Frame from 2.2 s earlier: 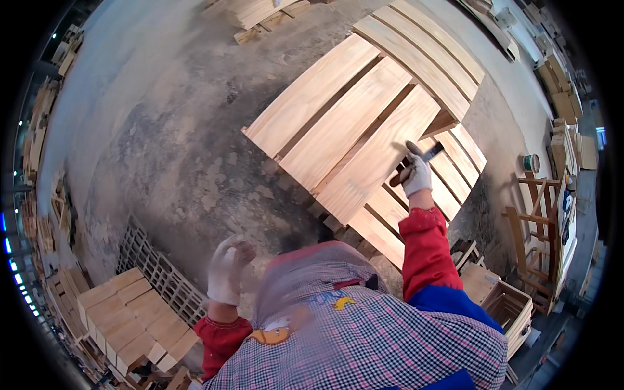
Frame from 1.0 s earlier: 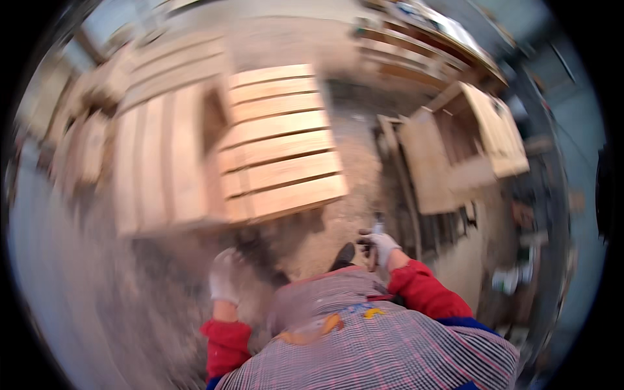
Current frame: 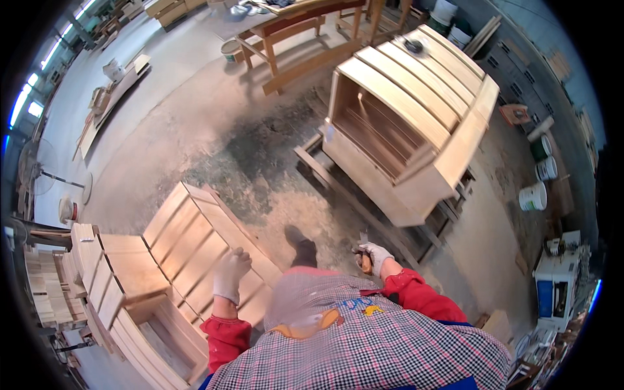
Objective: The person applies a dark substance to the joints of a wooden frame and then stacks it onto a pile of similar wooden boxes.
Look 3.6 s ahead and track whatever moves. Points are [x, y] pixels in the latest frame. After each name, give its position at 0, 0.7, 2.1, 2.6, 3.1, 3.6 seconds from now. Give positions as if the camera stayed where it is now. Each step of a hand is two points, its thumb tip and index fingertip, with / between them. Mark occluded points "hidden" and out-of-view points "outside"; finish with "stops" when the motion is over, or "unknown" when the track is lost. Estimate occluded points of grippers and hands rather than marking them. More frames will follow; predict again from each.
putty knife with wooden handle: [365, 254] [302, 103] hidden [400, 37] [385, 44] [383, 39]
left hand: [237, 258]/[241, 255] [220, 102]/[224, 102] [370, 8]/[373, 12] [412, 27]/[413, 30] [417, 31]/[422, 36] [406, 55]/[418, 66]
right hand: [360, 245]/[359, 244] [297, 98]/[296, 99] [384, 32]/[385, 35] [396, 32]/[401, 39] [384, 39]/[386, 48] [382, 35]/[385, 44]

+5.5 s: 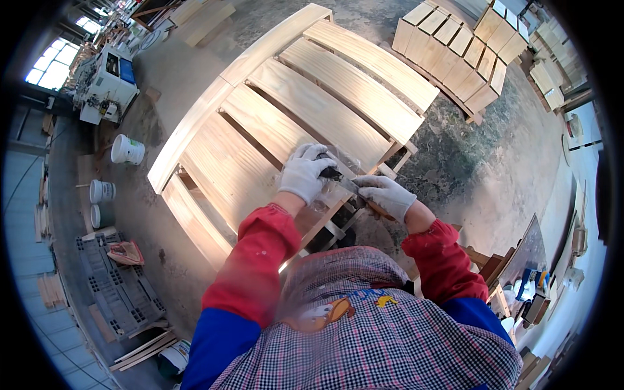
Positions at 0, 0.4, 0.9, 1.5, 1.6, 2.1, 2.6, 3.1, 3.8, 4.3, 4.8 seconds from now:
putty knife with wooden handle: [359, 192] [374, 191] [293, 242] [270, 254] [272, 251] [279, 229] [279, 227] [272, 250] [317, 344] [298, 320] [280, 322]
wooden drawer frame: [188, 131] [188, 131] [188, 131] [188, 131] [188, 131] [211, 123] [205, 132] [120, 137] [163, 241] [158, 237] [227, 208]
left hand: [322, 177]/[332, 163] [299, 195]/[277, 156] [218, 292]/[203, 276] [208, 285]/[204, 275] [206, 276]/[203, 263] [191, 123]/[190, 112] [175, 119]/[177, 127] [61, 174]/[66, 177] [121, 202]/[129, 181] [101, 254]/[114, 222] [206, 313]/[211, 306]
right hand: [362, 191]/[350, 185] [388, 192]/[368, 187] [300, 247]/[291, 232] [273, 260]/[268, 246] [276, 257]/[271, 245] [275, 232]/[275, 224] [274, 228]/[276, 222] [265, 252]/[264, 242] [312, 344]/[315, 333] [293, 319]/[296, 307] [280, 326]/[287, 309]

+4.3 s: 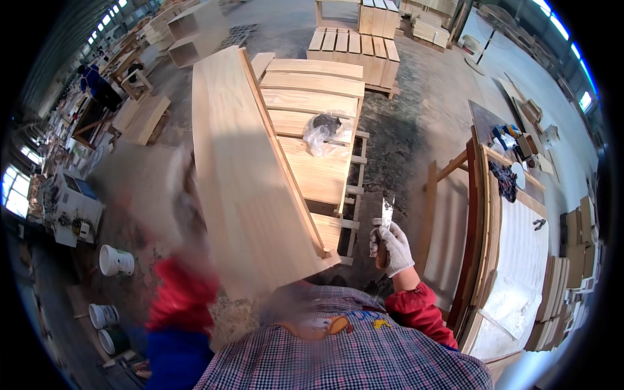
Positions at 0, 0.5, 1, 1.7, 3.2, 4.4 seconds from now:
putty knife with wooden handle: [385, 228] [376, 227] [335, 233] [318, 236] [301, 232] [314, 212]
wooden drawer frame: [249, 171] [282, 165] [257, 115] [254, 127] [254, 124] [255, 118]
left hand: [196, 175]/[210, 147] [310, 269]/[312, 255] [253, 97]/[269, 93] [247, 87]/[263, 82] [251, 86]/[264, 78] [255, 110]/[248, 81]
right hand: [382, 228]/[376, 222] [380, 224]/[373, 213] [347, 260]/[338, 223] [342, 275]/[319, 239] [319, 273]/[306, 235] [333, 251]/[318, 213]

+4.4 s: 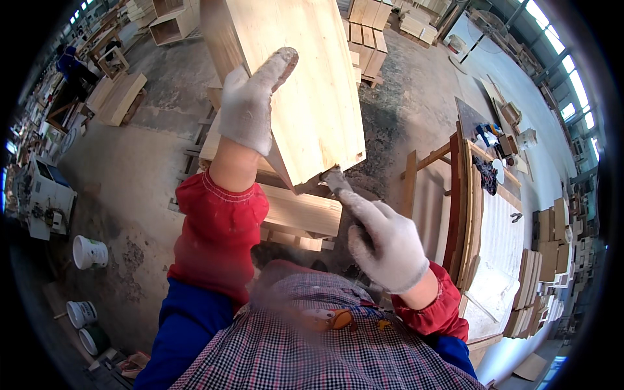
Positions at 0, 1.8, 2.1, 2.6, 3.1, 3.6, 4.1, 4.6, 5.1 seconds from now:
putty knife with wooden handle: [344, 193] [377, 168] [378, 169] [378, 176] [334, 199] [350, 191] [323, 199] [359, 179] [394, 169]
wooden drawer frame: [293, 88] [293, 80] [292, 81] [289, 82] [289, 88] [292, 84] [290, 87] [291, 91] [282, 81]
left hand: [296, 79]/[284, 48] [264, 48]/[270, 42] unknown
right hand: [361, 232]/[350, 194] [387, 196]/[381, 166] [395, 196]/[383, 163] [394, 205]/[380, 170] [352, 232]/[338, 197] [364, 222]/[355, 190] [362, 230]/[337, 199] [394, 200]/[370, 176] [414, 193]/[397, 160]

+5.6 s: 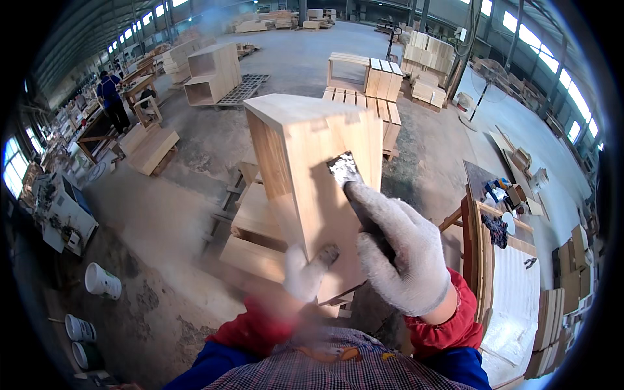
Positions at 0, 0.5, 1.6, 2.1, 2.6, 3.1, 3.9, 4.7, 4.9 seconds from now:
putty knife with wooden handle: [355, 193] [333, 203] [356, 201] [352, 200] [387, 187] [395, 185] [410, 176] [432, 174] [395, 201]
left hand: [333, 250]/[336, 240] [341, 265]/[342, 252] [337, 270]/[340, 258] [339, 273]/[343, 259] [336, 271]/[342, 259] [328, 273]/[334, 264] [326, 274]/[331, 262] [326, 278]/[330, 266] [332, 277]/[336, 266]
right hand: [378, 241]/[363, 193] [352, 258]/[337, 207] [370, 248]/[364, 206] [396, 248]/[368, 198] [430, 222]/[403, 183] [418, 221]/[405, 184] [440, 210]/[423, 172] [453, 213]/[435, 173] [422, 253]/[405, 197]

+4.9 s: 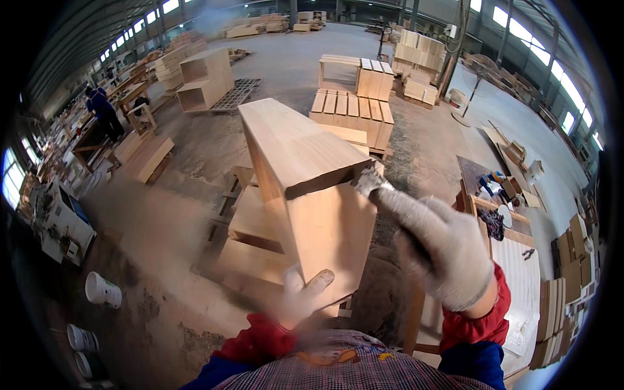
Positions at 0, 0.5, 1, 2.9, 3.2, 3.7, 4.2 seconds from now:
putty knife with wooden handle: [382, 195] [321, 214] [369, 195] [404, 289] [408, 274] [414, 248] [419, 226]
wooden drawer frame: [307, 200] [306, 193] [309, 202] [342, 214] [341, 217] [320, 220] [346, 213]
left hand: [327, 274]/[332, 263] [332, 275]/[337, 265] [330, 273]/[336, 263] [342, 203]/[343, 190] [311, 164]/[319, 159] [303, 196]/[308, 187] [290, 219]/[306, 200]
right hand: [412, 245]/[391, 191] [373, 264]/[332, 211] [420, 237]/[386, 190] [410, 253]/[413, 243] [413, 250]/[415, 240] [420, 235]/[423, 226] [419, 242]/[424, 217]

